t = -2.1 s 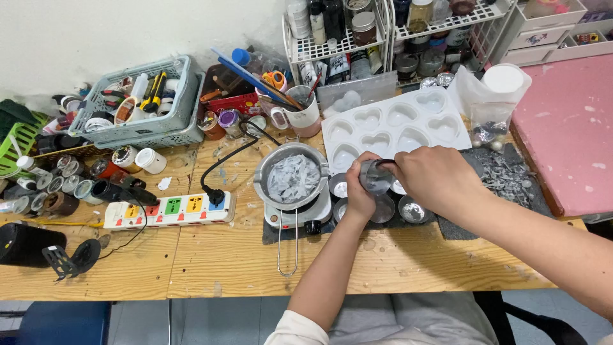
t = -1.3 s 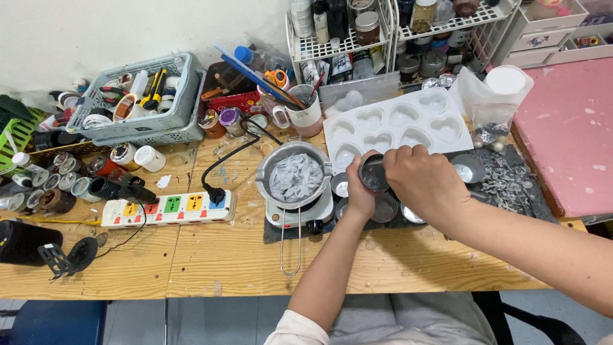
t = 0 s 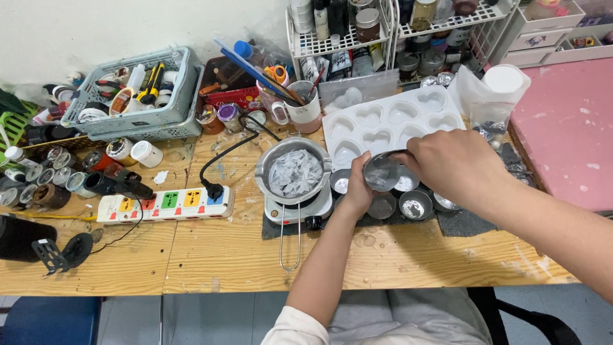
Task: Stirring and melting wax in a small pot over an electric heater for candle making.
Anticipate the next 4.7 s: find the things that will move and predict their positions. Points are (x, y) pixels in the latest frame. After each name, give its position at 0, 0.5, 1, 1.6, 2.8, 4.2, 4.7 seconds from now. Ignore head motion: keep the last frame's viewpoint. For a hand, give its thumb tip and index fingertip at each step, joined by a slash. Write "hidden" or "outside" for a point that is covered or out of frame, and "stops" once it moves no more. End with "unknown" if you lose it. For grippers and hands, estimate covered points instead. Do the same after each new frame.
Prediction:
small round metal cup mold: (381, 172) (387, 177) (397, 175) hidden (380, 172) (380, 178) (385, 182)
metal spoon: (397, 153) (392, 168) (403, 172) (334, 149) (391, 160) hidden hidden
left hand: (364, 154)/(387, 164) (372, 153)/(393, 166) (377, 155)/(396, 167) (369, 157)/(383, 162) (362, 149)/(395, 162) (364, 155)/(392, 162) (385, 160)/(401, 173)
right hand: (398, 160)/(427, 162) (406, 183)/(418, 181) (403, 180)/(424, 188) (328, 162)/(356, 163) (422, 162)/(418, 153) (410, 182)/(411, 181) (411, 187)/(414, 188)

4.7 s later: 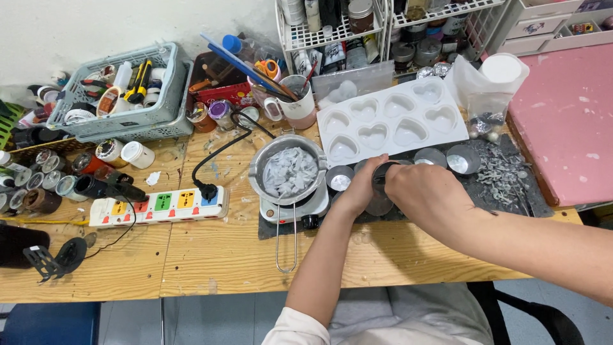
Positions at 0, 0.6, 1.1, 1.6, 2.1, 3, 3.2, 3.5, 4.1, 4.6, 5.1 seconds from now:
small round metal cup mold: (382, 177) (386, 174) (387, 183) (395, 188) (394, 178) (379, 167) (379, 163) (385, 167) (378, 162) (381, 164) (384, 167)
metal spoon: hidden (397, 164) (399, 167) (400, 171) (401, 174) (315, 137) (367, 129) (375, 142) (388, 163) (306, 152) (381, 140)
left hand: (381, 155)/(398, 168) (372, 150)/(397, 159) (384, 160)/(379, 191) (391, 165)/(388, 195) (380, 154)/(386, 177) (369, 153)/(376, 154) (359, 145)/(380, 157) (366, 147)/(381, 147) (353, 145)/(377, 156) (367, 151)/(382, 158) (362, 145)/(395, 153)
right hand: (409, 184)/(412, 184) (404, 175)/(431, 174) (421, 173)/(416, 162) (416, 195)/(416, 190) (393, 181)/(410, 199) (312, 146)/(336, 131) (375, 133)/(385, 123) (415, 167)/(413, 159) (380, 169)/(400, 189) (305, 164)/(324, 146) (385, 145)/(400, 124)

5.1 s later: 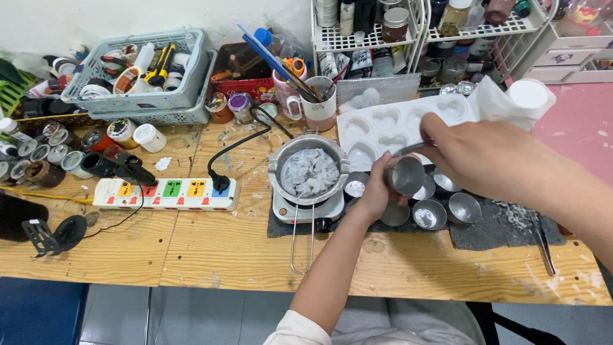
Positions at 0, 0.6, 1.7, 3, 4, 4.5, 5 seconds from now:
small round metal cup mold: (405, 176) (399, 178) (404, 178) hidden (415, 153) (513, 197) (502, 203)
metal spoon: (414, 149) hidden (413, 172) (339, 155) (437, 138) (553, 201) (531, 201)
left hand: (386, 152)/(417, 164) (393, 152)/(396, 188) (390, 157)/(401, 164) (403, 172)/(401, 160) (400, 155)/(400, 137) (460, 224)/(458, 186) (432, 223)/(432, 217)
right hand: (417, 154)/(434, 134) (442, 180)/(424, 162) (410, 182)/(417, 187) (335, 172)/(360, 149) (424, 161)/(436, 142) (531, 205)/(533, 198) (515, 208)/(526, 196)

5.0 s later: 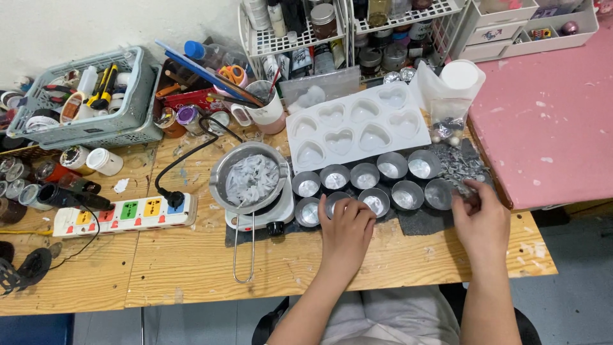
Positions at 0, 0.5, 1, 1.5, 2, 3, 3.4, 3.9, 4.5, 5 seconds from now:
metal spoon: (467, 190) (419, 224) (398, 240) (389, 236) (389, 238) (344, 234) (312, 193) (237, 178) (237, 181) (239, 172)
left hand: (373, 224)/(372, 217) (362, 229)/(357, 217) (369, 228)/(364, 230) (363, 233)/(364, 228) (283, 200)/(279, 191) (288, 242)/(289, 227) (234, 240)/(213, 216) (233, 248)/(238, 230) (259, 237)/(276, 236) (266, 241)/(277, 238)
right hand: (454, 197)/(463, 185) (417, 225)/(413, 210) (401, 241)/(385, 215) (392, 238)/(381, 217) (390, 241)/(382, 220) (392, 251)/(383, 232) (359, 195)/(346, 191) (250, 184)/(248, 177) (257, 182)/(255, 177) (253, 175)/(253, 171)

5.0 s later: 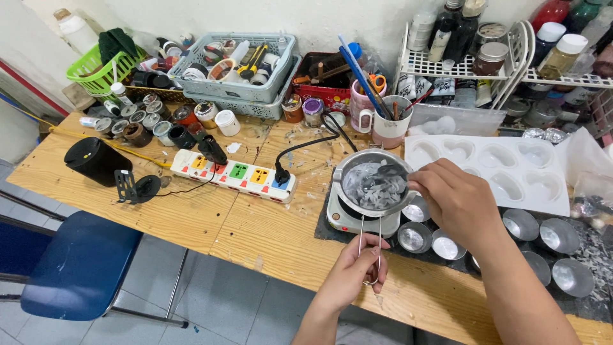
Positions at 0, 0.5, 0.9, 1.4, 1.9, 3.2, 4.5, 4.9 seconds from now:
metal spoon: (398, 176) (389, 182) (393, 189) (399, 183) (391, 197) (394, 183) (405, 185) (397, 181)
left hand: (376, 247)/(386, 249) (355, 229)/(384, 249) (360, 232)/(382, 250) (353, 233)/(374, 253) (347, 230)/(369, 250) (366, 257)/(359, 247) (361, 247)/(391, 255) (363, 238)/(385, 256)
right hand: (411, 184)/(414, 180) (400, 193)/(401, 188) (407, 198)/(411, 193) (411, 191)/(415, 186) (404, 204)/(408, 199) (405, 186)/(408, 184) (417, 189)/(419, 185) (410, 187)/(411, 183)

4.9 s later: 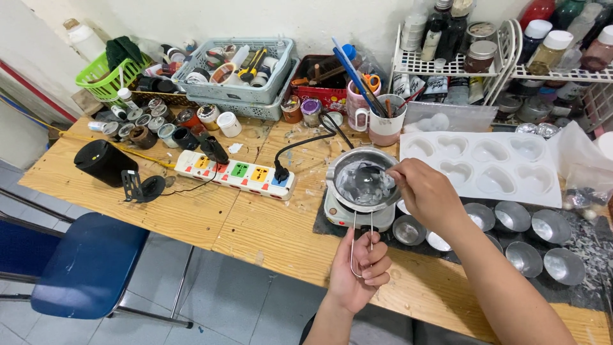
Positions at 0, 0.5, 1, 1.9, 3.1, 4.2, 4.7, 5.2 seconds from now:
metal spoon: (381, 172) (367, 188) (362, 185) (371, 186) (375, 179) (390, 175) (376, 178) (365, 184)
right hand: (393, 177)/(394, 173) (377, 195)/(376, 187) (375, 197)/(370, 187) (387, 194)/(383, 187) (381, 188)/(388, 186) (401, 160)/(398, 172) (386, 189)/(384, 181) (378, 201)/(372, 189)

